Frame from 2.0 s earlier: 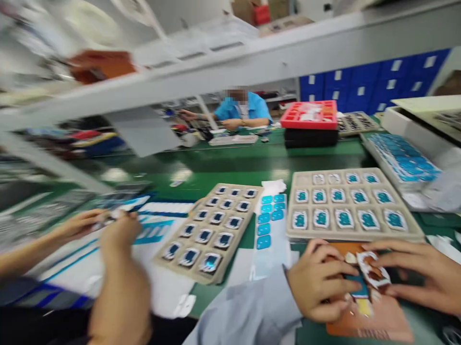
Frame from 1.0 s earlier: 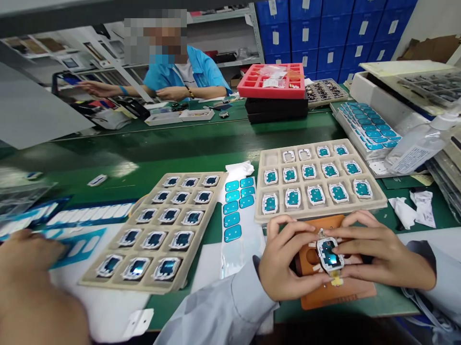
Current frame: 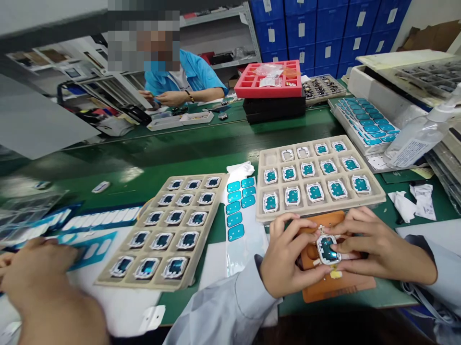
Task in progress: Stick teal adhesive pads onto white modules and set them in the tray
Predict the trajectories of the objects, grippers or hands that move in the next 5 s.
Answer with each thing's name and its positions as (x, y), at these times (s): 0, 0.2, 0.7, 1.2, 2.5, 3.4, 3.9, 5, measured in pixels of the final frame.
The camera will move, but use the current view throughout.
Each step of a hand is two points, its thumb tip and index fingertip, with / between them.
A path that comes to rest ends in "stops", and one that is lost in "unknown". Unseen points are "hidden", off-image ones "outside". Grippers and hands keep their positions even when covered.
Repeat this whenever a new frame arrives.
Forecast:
white module: (328, 249) (330, 252) (354, 230) (359, 223) (349, 221) hidden (347, 249) (344, 256)
backing sheet of teal pads: (243, 223) (243, 223) (243, 223) (248, 236) (246, 235) (189, 245) stops
teal adhesive pad: (328, 249) (330, 252) (354, 230) (359, 223) (349, 221) hidden hidden (353, 259)
left hand: (332, 271)/(323, 241) (330, 280)/(326, 237) (272, 240)/(269, 234) (244, 228)/(234, 223) (245, 229)/(234, 225) unknown
right hand: (338, 265)/(336, 254) (338, 267)/(331, 246) (369, 239)/(341, 216) (376, 223)/(349, 210) (355, 219)/(338, 206) (397, 248)/(362, 193) (363, 238)/(346, 204) (369, 243)/(334, 204)

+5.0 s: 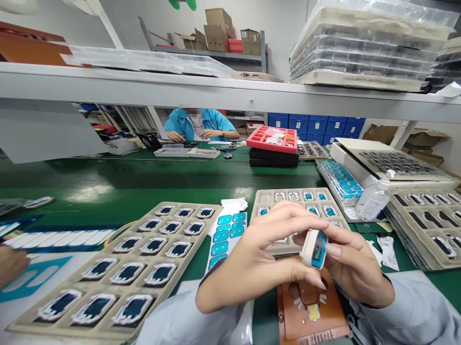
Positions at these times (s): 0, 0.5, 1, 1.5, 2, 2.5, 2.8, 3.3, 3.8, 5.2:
white module: (315, 248) (314, 251) (315, 255) (318, 258) (318, 257) (320, 258) (318, 260) (314, 249) (313, 247) hidden
teal adhesive pad: (319, 249) (319, 253) (320, 256) (323, 260) hidden hidden hidden (318, 250) (317, 248) hidden
left hand: (331, 296)/(338, 230) (332, 301)/(342, 235) (332, 305)/(349, 238) (334, 304)/(346, 241) (336, 297)/(350, 240) (338, 299)/(359, 241) (334, 300)/(344, 246) (325, 287)/(343, 233) (323, 283)/(337, 235) unknown
right hand: (328, 245)/(312, 222) (327, 244)/(307, 226) (326, 247)/(311, 235) (328, 246)/(314, 232) (326, 246)/(311, 230) (328, 247)/(318, 235) (326, 251)/(315, 245) (316, 257)/(303, 231) (320, 238)/(305, 226) (260, 207)/(260, 204)

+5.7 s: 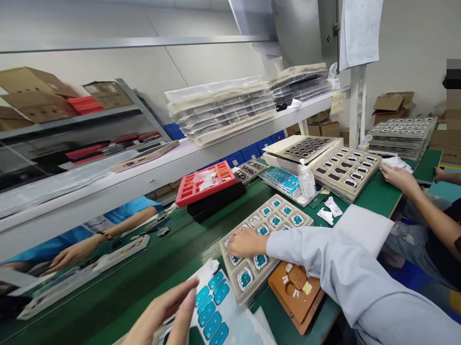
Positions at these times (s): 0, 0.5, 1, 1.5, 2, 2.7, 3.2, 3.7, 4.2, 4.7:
backing sheet of teal pads: (222, 314) (228, 322) (234, 330) (234, 337) (248, 296) (242, 303) (228, 325) (224, 320) stops
teal adhesive pad: hidden hidden hidden hidden (246, 305) (270, 257) (281, 240) (293, 271) (299, 278) (294, 274)
right hand: (229, 255)/(233, 248) (238, 244)/(239, 242) (278, 218)/(278, 220) (278, 238)/(282, 239) (275, 292)/(254, 304) (271, 255)/(266, 256) (279, 251)/(279, 256) (295, 271)/(289, 269) (297, 272)/(292, 273) (292, 245)/(290, 250)

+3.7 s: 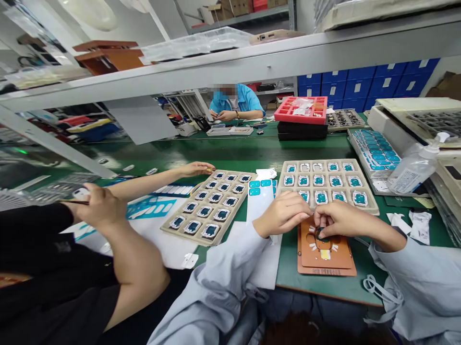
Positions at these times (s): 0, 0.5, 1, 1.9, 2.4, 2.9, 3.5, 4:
white module: (318, 167) (318, 167) (318, 167) (315, 166) (321, 192) (330, 231) (331, 227) (319, 234)
teal adhesive pad: (321, 233) (322, 243) (321, 237) hidden hidden (319, 242) (321, 242) (320, 237)
left hand: (307, 216)/(311, 217) (304, 236)/(311, 233) (310, 246)/(316, 245) (327, 258)/(329, 248) (320, 256)/(332, 250) (318, 252)/(324, 245) (318, 249)/(322, 243) (323, 251)/(317, 224)
right hand: (322, 235)/(318, 228) (322, 237)/(319, 233) (336, 215)/(331, 216) (314, 167)/(318, 161) unknown

